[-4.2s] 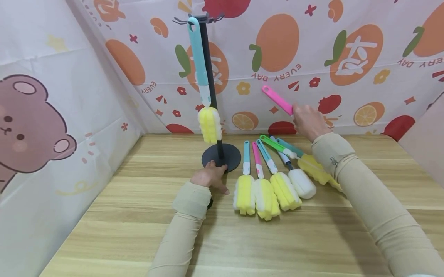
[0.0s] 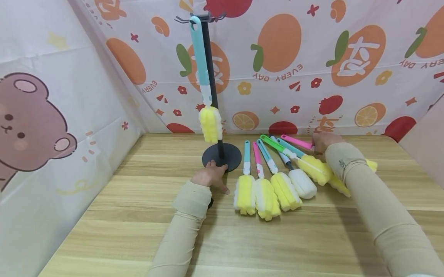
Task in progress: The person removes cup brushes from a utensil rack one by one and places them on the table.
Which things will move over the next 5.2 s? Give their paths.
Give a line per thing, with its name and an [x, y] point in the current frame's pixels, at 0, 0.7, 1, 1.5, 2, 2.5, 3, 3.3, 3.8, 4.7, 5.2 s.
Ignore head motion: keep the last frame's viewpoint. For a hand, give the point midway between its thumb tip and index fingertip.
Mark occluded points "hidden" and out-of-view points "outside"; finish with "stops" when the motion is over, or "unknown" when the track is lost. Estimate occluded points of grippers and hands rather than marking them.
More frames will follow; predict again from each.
right hand: [305, 150] [304, 153] [304, 153] [304, 153] [301, 146] [299, 141] [292, 131] [288, 126] [281, 119] [269, 113] [265, 109]

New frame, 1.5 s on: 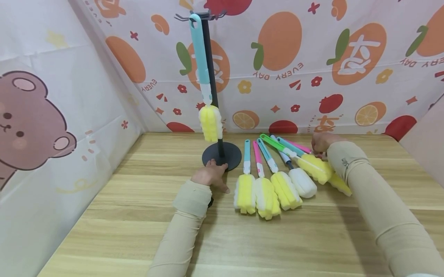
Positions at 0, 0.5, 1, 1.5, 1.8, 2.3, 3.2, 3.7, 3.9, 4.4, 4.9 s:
right hand: [304, 152] [301, 145] [300, 140] [293, 130] [289, 125] [281, 118] [269, 112] [266, 108] [263, 107] [257, 107] [247, 108]

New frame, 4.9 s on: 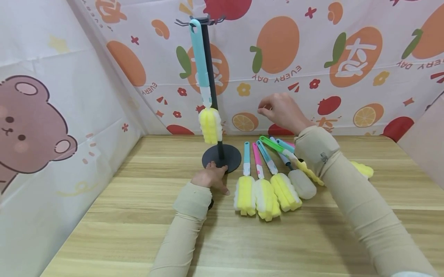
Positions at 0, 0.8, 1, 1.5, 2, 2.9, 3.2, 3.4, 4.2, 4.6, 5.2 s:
right hand: [246, 111] [239, 106] [236, 105] [223, 102] [211, 98] [190, 90] [188, 94] [189, 95] [192, 95] [191, 94] [196, 92]

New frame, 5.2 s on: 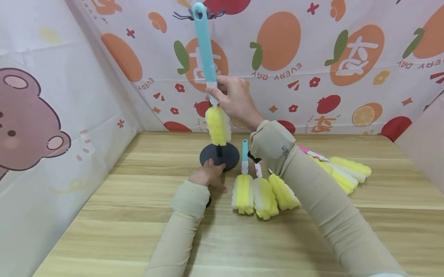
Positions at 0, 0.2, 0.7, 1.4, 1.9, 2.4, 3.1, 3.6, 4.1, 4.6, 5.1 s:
teal-handled yellow sponge cup brush: [211, 81] [216, 81] [224, 82] [230, 87] [235, 93] [237, 98] [240, 106] [244, 108] [246, 120] [248, 132] [248, 138]
right hand: [194, 89] [201, 91] [207, 92] [214, 94] [218, 99] [220, 104] [224, 107] [229, 107] [232, 111] [236, 122] [235, 129]

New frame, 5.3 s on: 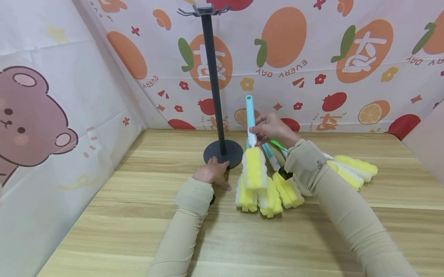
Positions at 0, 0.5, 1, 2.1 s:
teal-handled yellow sponge cup brush: [252, 138] [253, 144] [254, 150] hidden
right hand: [239, 129] [239, 135] [241, 139] unknown

